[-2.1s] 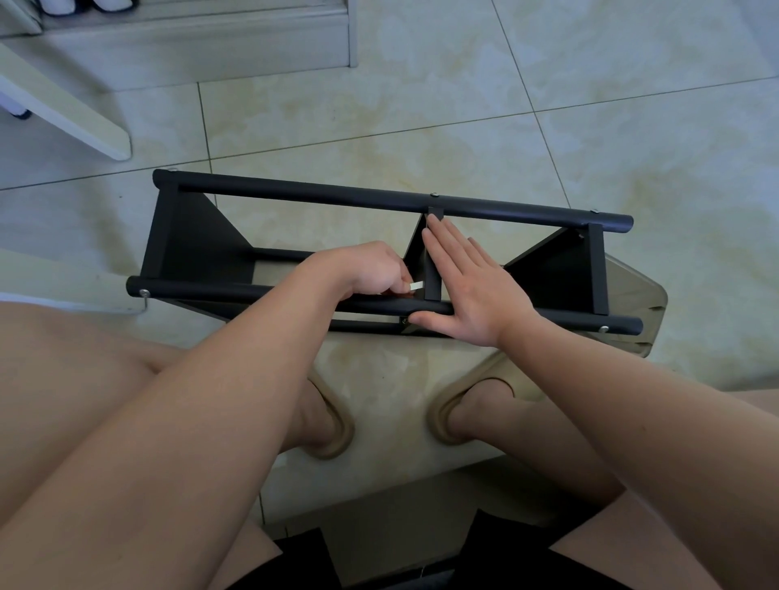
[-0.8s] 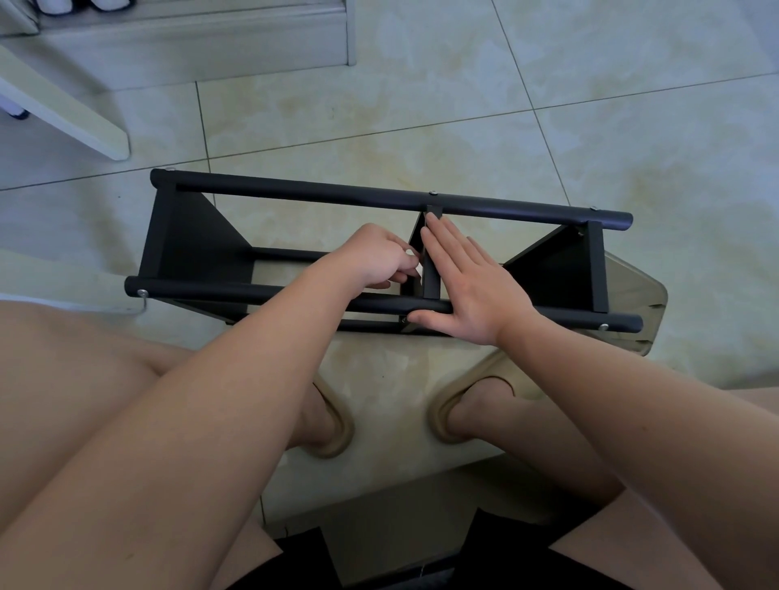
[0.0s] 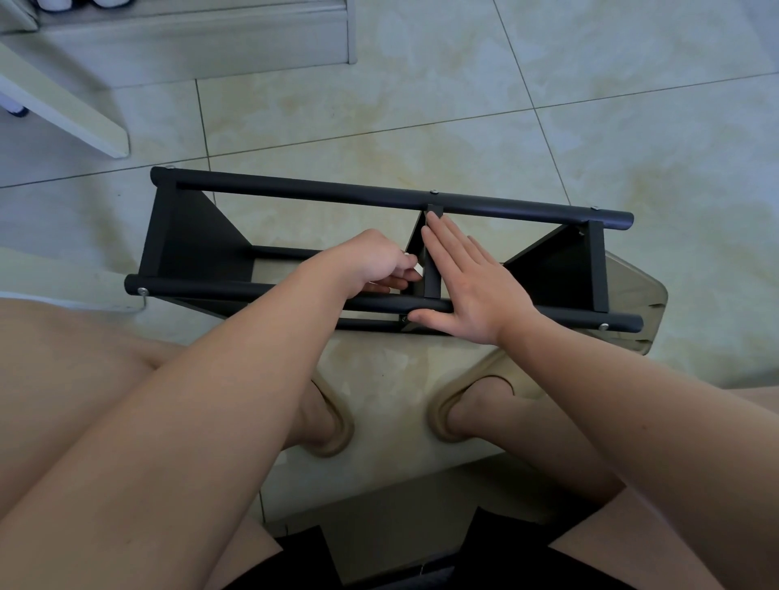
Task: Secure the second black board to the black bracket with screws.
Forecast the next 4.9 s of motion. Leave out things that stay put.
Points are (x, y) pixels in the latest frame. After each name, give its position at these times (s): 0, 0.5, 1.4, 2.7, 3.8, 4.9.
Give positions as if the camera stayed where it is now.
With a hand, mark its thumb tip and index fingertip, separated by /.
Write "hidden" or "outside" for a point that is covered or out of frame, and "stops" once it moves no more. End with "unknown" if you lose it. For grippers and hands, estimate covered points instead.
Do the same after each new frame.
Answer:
black shelf rack: (417, 243) (416, 245) (416, 247) (422, 252) (379, 178) (366, 167)
small silver wrench: (416, 266) (415, 270) (414, 281) (391, 161) (357, 211) (359, 237)
left hand: (414, 257)/(415, 264) (411, 260)/(415, 269) (403, 282)/(410, 289) (368, 156)/(371, 161) (333, 215)/(332, 211) (352, 236)/(354, 232)
right hand: (409, 310)/(429, 226) (409, 311)/(429, 227) (409, 310)/(428, 227) (459, 210)/(458, 207) (410, 234)/(413, 228) (367, 247)/(371, 192)

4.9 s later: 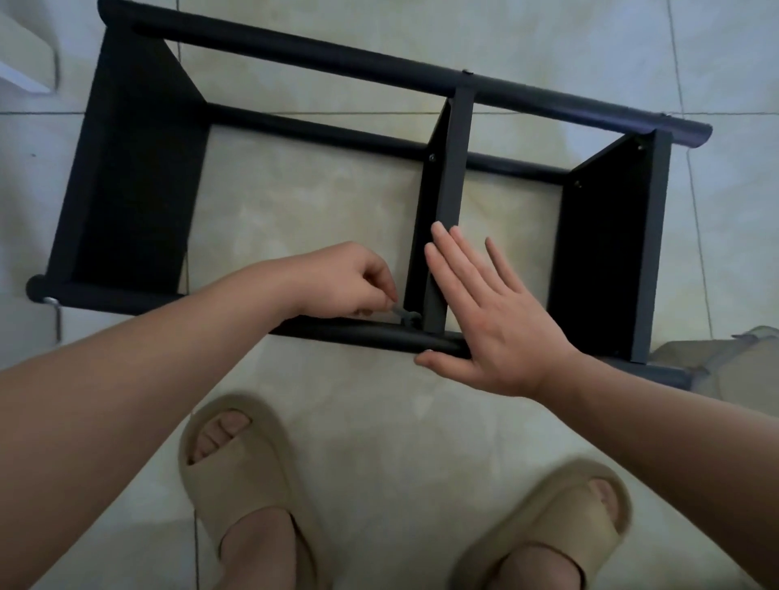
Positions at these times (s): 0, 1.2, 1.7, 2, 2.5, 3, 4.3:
small silver wrench: (402, 311) (415, 289) (419, 284) (418, 286) (417, 286) (415, 292) (407, 303)
left hand: (389, 304)/(395, 303) (417, 281)/(416, 280) (420, 278)/(417, 277) (421, 277)/(419, 278) (418, 277)/(417, 285) (407, 285)/(411, 294) (398, 310)/(403, 302)

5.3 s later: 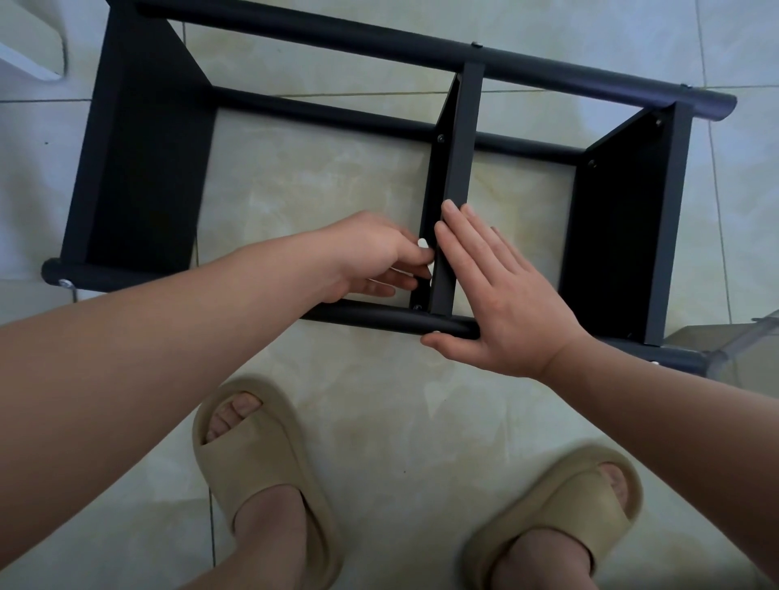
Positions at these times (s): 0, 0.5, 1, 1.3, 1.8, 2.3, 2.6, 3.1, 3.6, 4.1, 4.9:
small silver wrench: (427, 255) (429, 257) (425, 267) (425, 274) (420, 280) (418, 292) (417, 291) (425, 281) (428, 258) (426, 262) (423, 273)
left hand: (435, 253)/(432, 258) (435, 255)/(434, 258) (428, 264)/(428, 268) (419, 268)/(428, 274) (411, 275)/(419, 282) (403, 296)/(412, 304) (403, 295)/(410, 301) (426, 269)/(427, 277) (432, 250)/(432, 254) (428, 252)/(428, 259) (417, 260)/(424, 273)

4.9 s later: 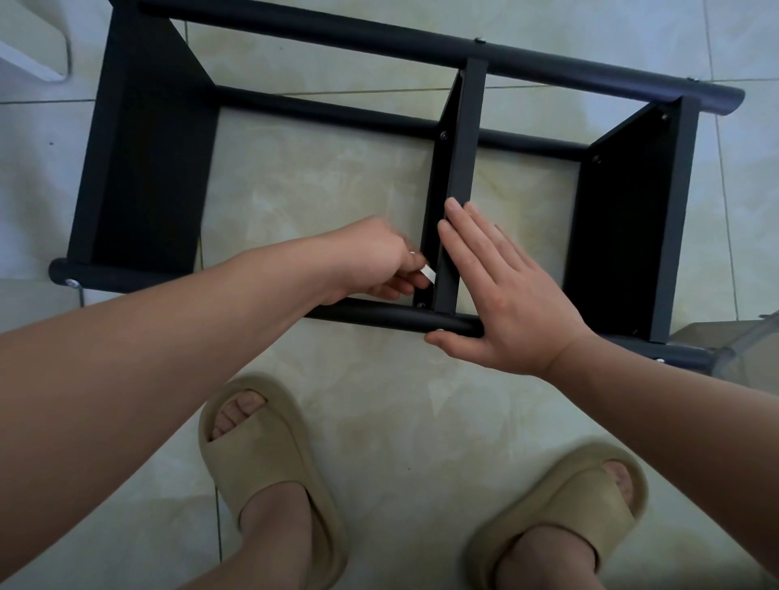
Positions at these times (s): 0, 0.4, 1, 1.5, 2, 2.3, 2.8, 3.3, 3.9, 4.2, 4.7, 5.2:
small silver wrench: (426, 271) (423, 275) (421, 287) (411, 286) (427, 263) (430, 257) (431, 259) (428, 268) (424, 276) (423, 281) (421, 293) (410, 139)
left hand: (420, 258)/(428, 271) (411, 265)/(420, 276) (407, 284)/(413, 297) (404, 282)/(407, 284) (432, 249)/(428, 257) (434, 244)/(435, 254) (433, 246)/(434, 256) (428, 254)/(428, 268) (414, 263)/(420, 275) (409, 275)/(415, 286) (414, 297)/(412, 305) (382, 147)/(391, 163)
right hand: (424, 323)/(450, 220) (424, 324)/(450, 221) (424, 323)/(450, 220) (425, 323)/(452, 219) (424, 323)/(450, 220) (425, 323)/(450, 220) (423, 324)/(449, 221) (424, 324)/(450, 221) (424, 323)/(450, 220) (424, 323)/(450, 220) (425, 325)/(449, 222) (484, 212)/(491, 135)

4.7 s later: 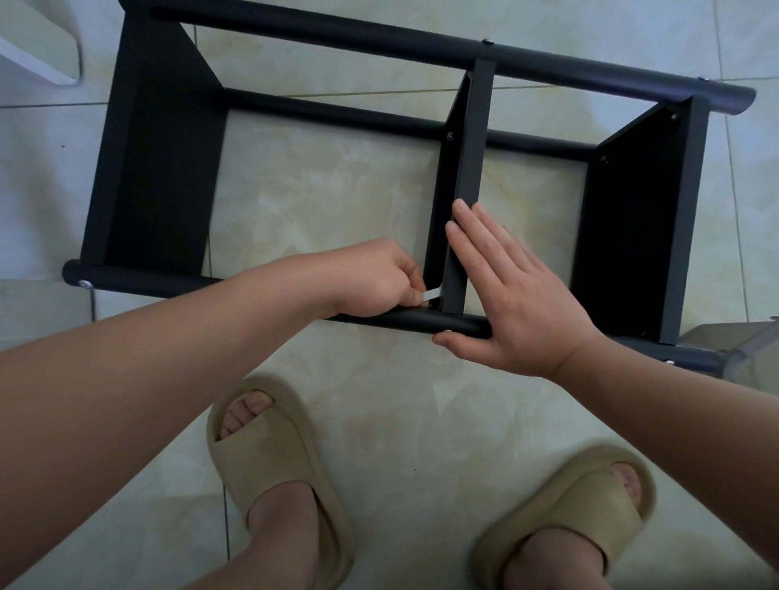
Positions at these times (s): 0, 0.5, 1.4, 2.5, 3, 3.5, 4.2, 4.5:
black shelf rack: (458, 181) (459, 189) (464, 218) (563, 490) (529, 492) (539, 486) (559, 450) (566, 432)
small silver wrench: (428, 294) (418, 140) outside (505, 462) (456, 446) (475, 497) (533, 498) (545, 465)
left hand: (422, 298)/(420, 306) (390, 148)/(400, 164) outside (445, 456)/(458, 458) (441, 436)/(440, 444) (453, 490)/(452, 492) (521, 468)/(519, 486) (559, 441)/(554, 458)
right hand: (433, 326)/(457, 223) (493, 213)/(499, 136) (566, 62)/(573, 40) outside/(613, 539) outside/(523, 404) outside/(575, 411) outside/(590, 394) outside/(591, 391)

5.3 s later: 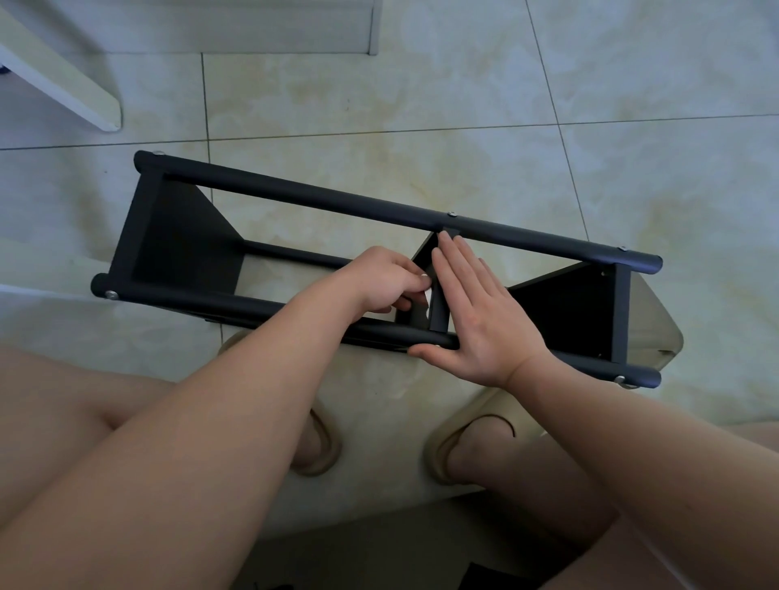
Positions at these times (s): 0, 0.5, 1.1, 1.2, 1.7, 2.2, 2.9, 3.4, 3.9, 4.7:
small silver wrench: (427, 292) (425, 285) (425, 290) (425, 292) (422, 299) (418, 306) (417, 306) (425, 286) (425, 286) (423, 293)
left hand: (431, 278)/(429, 285) (426, 274)/(425, 277) (424, 279)/(425, 285) (424, 280)/(424, 286) (413, 288)/(418, 299) (407, 302)/(414, 311) (408, 306)/(414, 306) (427, 286)/(427, 280) (422, 278)/(428, 281) (424, 284)/(423, 290)

